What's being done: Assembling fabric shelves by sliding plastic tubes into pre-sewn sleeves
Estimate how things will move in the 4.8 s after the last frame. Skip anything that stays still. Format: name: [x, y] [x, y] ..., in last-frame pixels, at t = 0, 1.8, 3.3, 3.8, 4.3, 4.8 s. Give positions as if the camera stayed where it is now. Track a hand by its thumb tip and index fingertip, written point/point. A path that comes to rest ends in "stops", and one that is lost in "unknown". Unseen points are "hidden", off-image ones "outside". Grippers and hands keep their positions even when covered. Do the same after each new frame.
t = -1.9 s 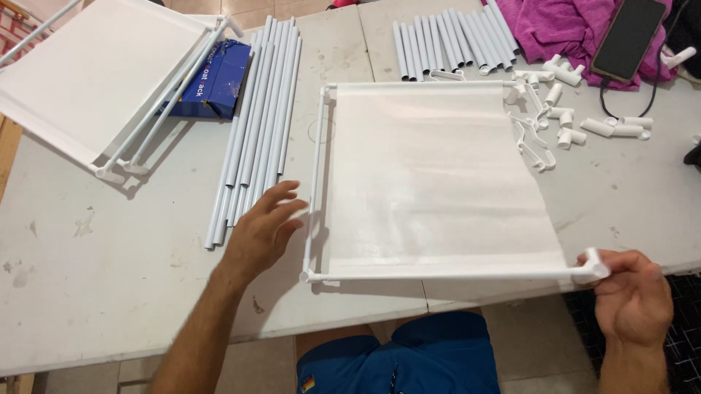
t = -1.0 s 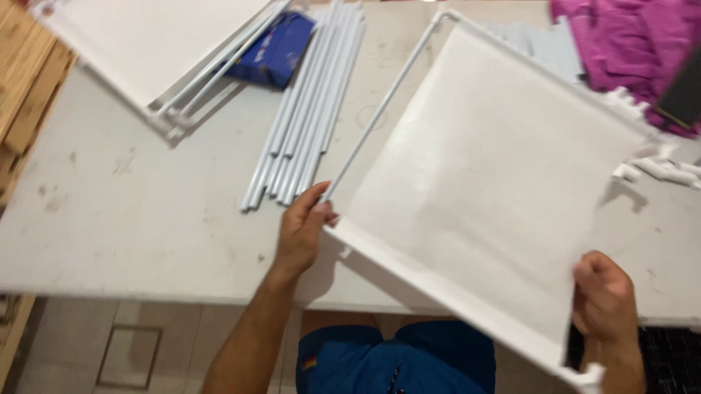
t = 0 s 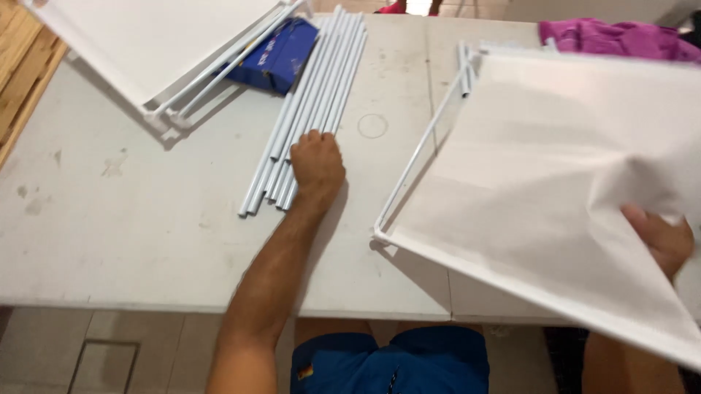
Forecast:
white fabric shelf with tube frame: [559, 186] [482, 151] [466, 174] [475, 184] [458, 166] [461, 166]
long white tube: hidden hidden [473, 278] [476, 262] [486, 258] [490, 263]
left hand: [336, 154]/[329, 145] [315, 273]/[330, 270] [348, 214]/[349, 185] [333, 203]/[348, 183] [332, 197]/[342, 175] [340, 199]/[346, 177]
right hand: [624, 201]/[615, 175] [480, 386]/[475, 392] [470, 281]/[462, 267] [469, 265]/[465, 258] [468, 246]/[469, 250] [472, 257]/[470, 253]

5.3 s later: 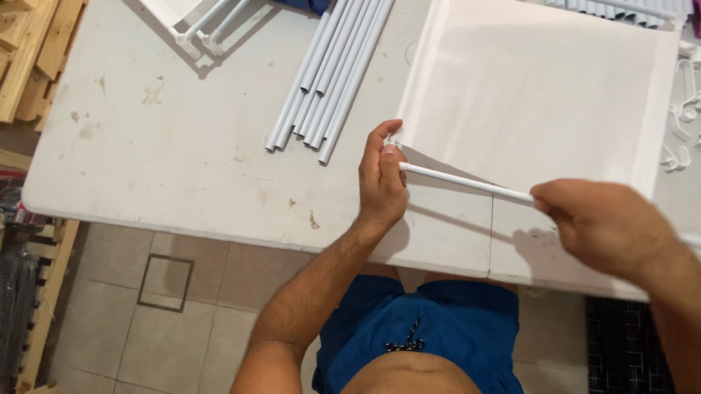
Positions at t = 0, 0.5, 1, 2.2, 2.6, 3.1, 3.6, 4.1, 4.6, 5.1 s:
white fabric shelf with tube frame: [539, 98] [543, 105] [536, 106] [517, 95] [517, 98] [562, 112] [602, 129] [616, 102] [601, 82] [524, 72]
long white tube: [553, 204] [551, 200] [547, 197] [529, 195] [511, 192] [538, 208] [577, 238] [577, 252] [568, 245] [484, 226]
left hand: [387, 148]/[401, 124] [388, 148]/[403, 129] [383, 149]/[407, 116] [524, 196]/[534, 164] [591, 215]/[586, 215] [606, 230]/[605, 231] [639, 256]/[634, 260] [654, 284]/[632, 278] [647, 276]/[632, 268] [543, 255]/[561, 253]
right hand: [545, 207]/[538, 205] [516, 189]/[529, 202] [501, 178]/[515, 195] [572, 250]/[630, 212] [597, 230]/[627, 218] [640, 255]/[631, 241] outside/[698, 274] outside outside [636, 278]/[655, 287]

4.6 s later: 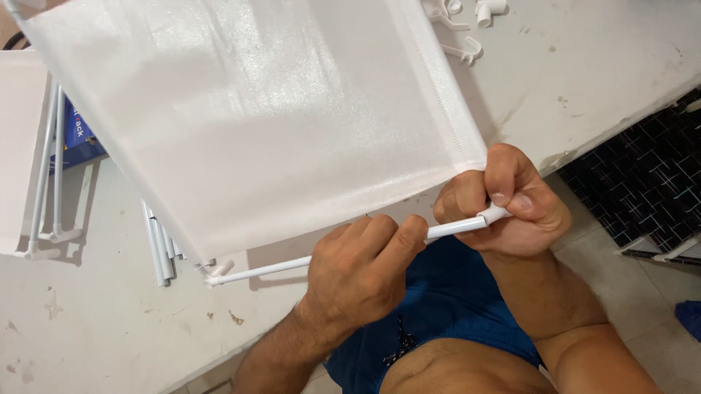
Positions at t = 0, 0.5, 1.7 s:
white fabric shelf with tube frame: [274, 109] [214, 144] [247, 103]
long white tube: [350, 252] [288, 278] [311, 252]
left hand: [419, 235]/[416, 228] [361, 257]/[374, 244] [134, 284]/[171, 283]
right hand: [513, 205]/[503, 204] [425, 235]/[448, 228] [457, 208]/[479, 102]

